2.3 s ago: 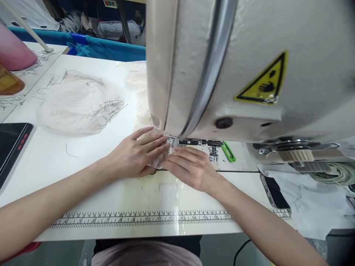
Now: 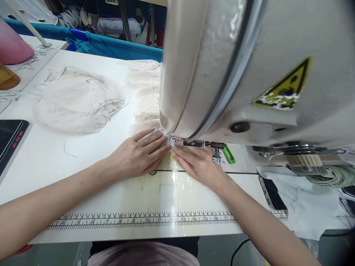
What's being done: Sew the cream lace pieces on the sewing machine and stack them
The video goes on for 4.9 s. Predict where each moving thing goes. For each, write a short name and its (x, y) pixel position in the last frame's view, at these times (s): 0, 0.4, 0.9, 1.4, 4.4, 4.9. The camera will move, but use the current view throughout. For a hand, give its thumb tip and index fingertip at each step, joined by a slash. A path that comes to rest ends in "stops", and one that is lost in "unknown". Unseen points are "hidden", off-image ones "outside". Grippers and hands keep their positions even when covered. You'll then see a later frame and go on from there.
cream lace piece: (154, 133) (154, 132) (152, 129) (152, 127) (145, 107) (145, 107)
cream lace piece: (75, 100) (75, 100) (75, 100) (75, 100) (128, 223) (154, 165)
left hand: (163, 156)/(171, 147) (163, 156)/(172, 146) (163, 154)/(171, 148) (164, 154)/(169, 146) (155, 153)/(156, 156) (166, 173)/(172, 159)

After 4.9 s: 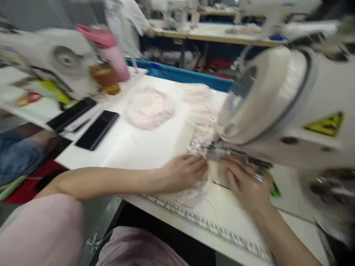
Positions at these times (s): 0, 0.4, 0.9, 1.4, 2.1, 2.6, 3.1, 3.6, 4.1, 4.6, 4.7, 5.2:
cream lace piece: (195, 166) (200, 174) (199, 172) (200, 170) (202, 169) (200, 165) (207, 161) (202, 157) (202, 156) (204, 155) (204, 155) (203, 151)
left hand: (202, 178)/(209, 168) (208, 182)/(216, 169) (207, 175)/(213, 159) (207, 174)/(214, 159) (208, 173)/(215, 159) (182, 201)/(188, 199) (208, 182)/(205, 170) (204, 172)/(204, 176) (203, 177)/(210, 173) (203, 173)/(212, 171) (204, 172)/(212, 171) (204, 171)/(210, 169)
right hand: (235, 168)/(222, 160) (227, 169)/(213, 158) (225, 165)/(215, 157) (226, 166)/(218, 153) (232, 169)/(219, 162) (232, 175)/(217, 174) (222, 178)/(217, 180) (213, 180)/(211, 173) (216, 176)/(209, 174) (222, 173)/(214, 171) (222, 172)/(215, 171) (219, 172)/(211, 170)

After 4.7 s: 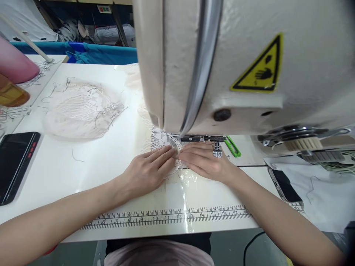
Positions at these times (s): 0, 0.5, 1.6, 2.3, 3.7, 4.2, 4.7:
cream lace piece: (162, 148) (160, 144) (153, 139) (156, 139) (152, 136) (155, 135) (155, 133)
left hand: (168, 165)/(177, 160) (168, 165)/(174, 158) (161, 155)/(167, 147) (165, 158)/(174, 146) (162, 156)/(168, 145) (166, 158)/(170, 144) (167, 158)/(172, 143)
right hand: (186, 157)/(180, 158) (183, 158)/(176, 158) (183, 152)/(171, 154) (184, 150)/(176, 149) (178, 153)/(173, 155) (184, 151)/(174, 152) (184, 148)/(181, 145)

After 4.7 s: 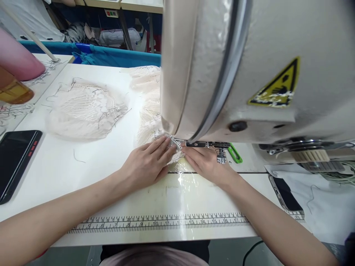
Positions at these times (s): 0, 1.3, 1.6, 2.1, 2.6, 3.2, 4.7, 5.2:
cream lace piece: (158, 136) (154, 133) (153, 132) (154, 132) (156, 130) (156, 128) (155, 125) (156, 133)
left hand: (170, 161)/(175, 147) (166, 159)/(175, 150) (166, 158)/(174, 148) (168, 159)/(175, 148) (169, 159)/(177, 148) (168, 159)/(176, 147) (167, 156)/(171, 141) (108, 110)/(104, 104)
right hand: (186, 152)/(183, 150) (185, 154)/(176, 155) (185, 154)/(175, 156) (185, 154)/(175, 153) (185, 149)/(180, 148) (182, 155)/(178, 148) (185, 152)/(183, 142) unknown

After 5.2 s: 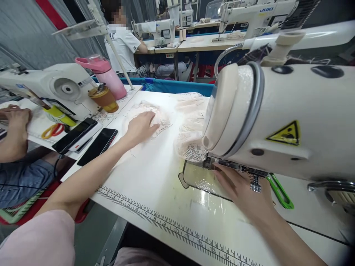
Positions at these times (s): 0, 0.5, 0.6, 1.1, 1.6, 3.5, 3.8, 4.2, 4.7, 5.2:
cream lace piece: (147, 122) (146, 118) (157, 137) (193, 194) (194, 179) (202, 173) (201, 169) (199, 168) (199, 167) (200, 165)
left hand: (159, 124)/(157, 119) (140, 106)/(134, 120) (158, 132)/(151, 143) (199, 202)/(203, 193) (202, 177)/(210, 166) (192, 166)/(196, 173) (197, 169)/(199, 173) (192, 176)/(207, 167) (190, 174)/(207, 165) (193, 177)/(208, 166)

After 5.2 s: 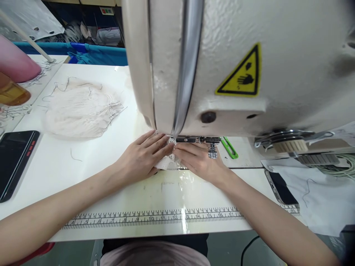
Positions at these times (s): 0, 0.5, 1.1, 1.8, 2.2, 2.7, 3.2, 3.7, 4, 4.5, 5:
cream lace piece: (161, 148) (156, 146) (156, 144) (156, 140) (157, 138) (157, 136) (154, 136) (155, 141) stops
left hand: (160, 161)/(172, 145) (159, 158)/(173, 148) (155, 153)/(168, 145) (159, 156)/(166, 144) (161, 156)/(167, 144) (161, 154)/(169, 141) (161, 155)/(164, 154) (155, 155)/(157, 155) (157, 155)/(151, 161) (156, 160)/(170, 148) (157, 160)/(169, 146)
right hand: (182, 152)/(174, 153) (181, 150)/(174, 151) (174, 154)/(167, 154) (180, 151)/(174, 152) (180, 151)/(174, 148) (182, 149)/(172, 143) (180, 150)/(172, 148) (174, 157)/(171, 158) (166, 163)/(164, 165) (167, 167)/(165, 171) (169, 164)/(167, 169)

